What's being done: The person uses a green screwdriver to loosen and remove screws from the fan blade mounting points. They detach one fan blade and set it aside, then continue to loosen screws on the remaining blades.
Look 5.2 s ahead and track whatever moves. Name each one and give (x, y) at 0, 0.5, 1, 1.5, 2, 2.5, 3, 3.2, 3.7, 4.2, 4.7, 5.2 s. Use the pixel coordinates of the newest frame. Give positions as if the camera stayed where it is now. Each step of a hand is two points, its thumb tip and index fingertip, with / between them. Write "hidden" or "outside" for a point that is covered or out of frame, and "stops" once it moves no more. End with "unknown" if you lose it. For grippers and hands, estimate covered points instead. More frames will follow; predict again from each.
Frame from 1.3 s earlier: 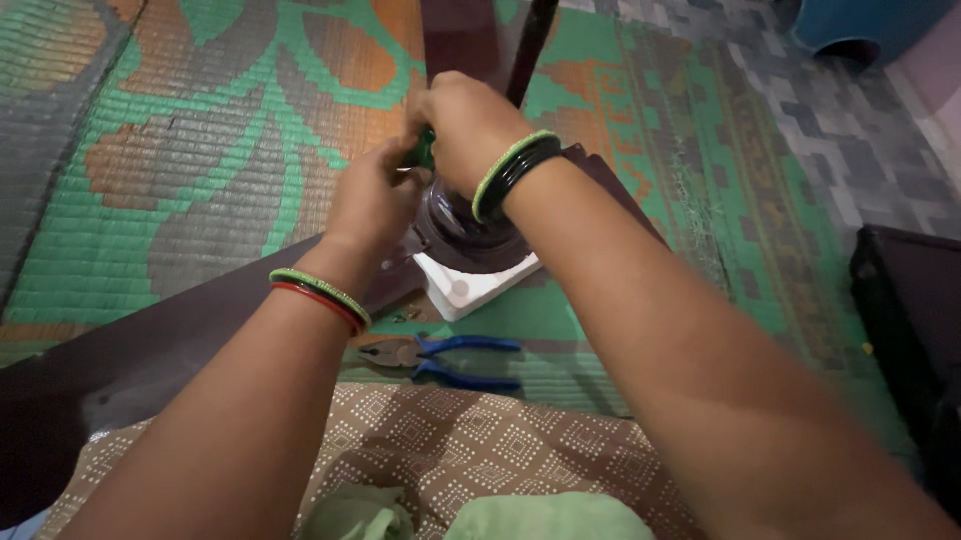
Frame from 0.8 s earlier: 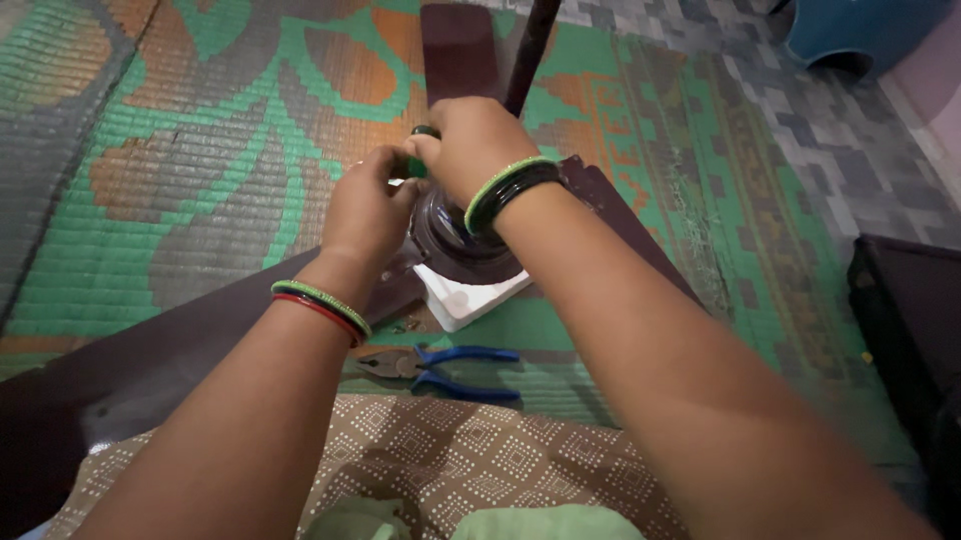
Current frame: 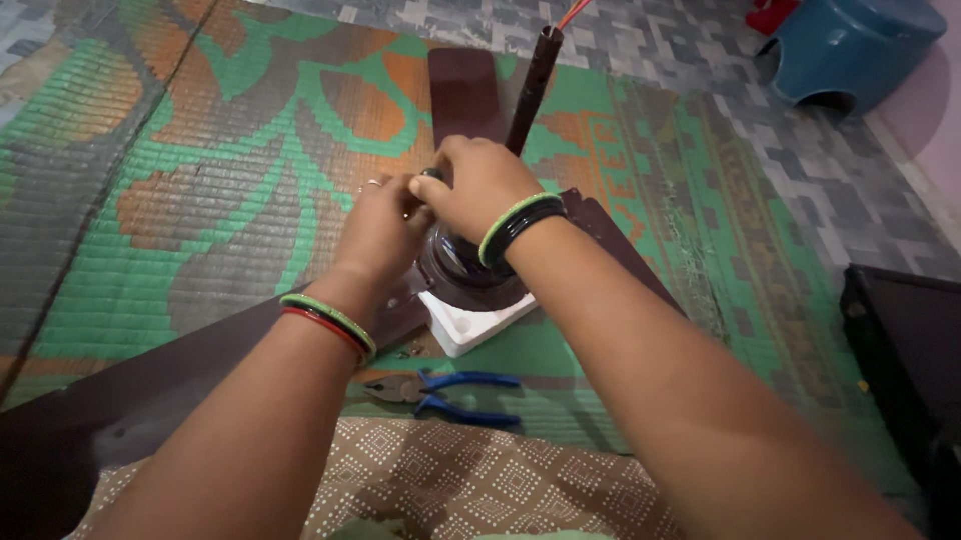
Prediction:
right hand: (422, 185)/(448, 169) (434, 185)/(433, 173) (443, 204)/(425, 186) (431, 193)/(422, 175) (413, 202)/(435, 175) (436, 218)/(422, 182) (425, 185)/(437, 171) (438, 204)/(427, 182) (420, 184)/(431, 167) (415, 195)/(442, 173) (412, 206)/(424, 166) (415, 210)/(412, 163)

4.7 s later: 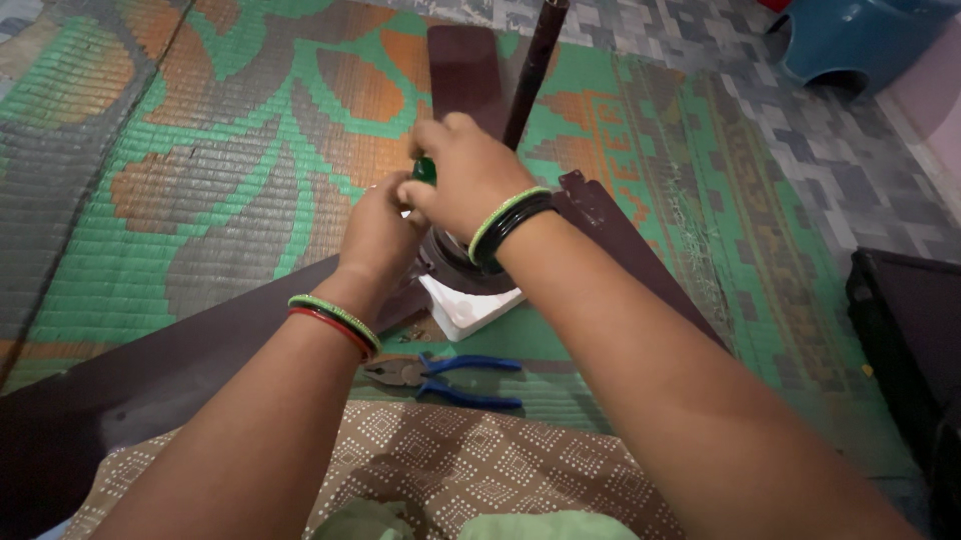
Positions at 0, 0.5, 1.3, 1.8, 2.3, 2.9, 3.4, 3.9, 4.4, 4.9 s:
green-handled screwdriver: (422, 183) (421, 183) (423, 192) (423, 198) (423, 197) (439, 191) (446, 201) (450, 226) (458, 227) (469, 204)
left hand: (430, 207)/(420, 181) (430, 203)/(416, 180) (434, 213)/(422, 189) (429, 215)/(421, 193) (429, 221)/(419, 195) (413, 213)/(413, 208) (407, 209)/(405, 199) (412, 229)/(409, 216) (400, 226)/(392, 207) (392, 239)/(380, 221)
right hand: (410, 192)/(422, 150) (414, 196)/(410, 147) (430, 182)/(431, 163) (435, 184)/(425, 172) (445, 177)/(430, 154) (487, 187)/(480, 158) (493, 209)/(500, 186) (484, 242)/(485, 215) (498, 232)/(494, 222) (519, 195)/(516, 202)

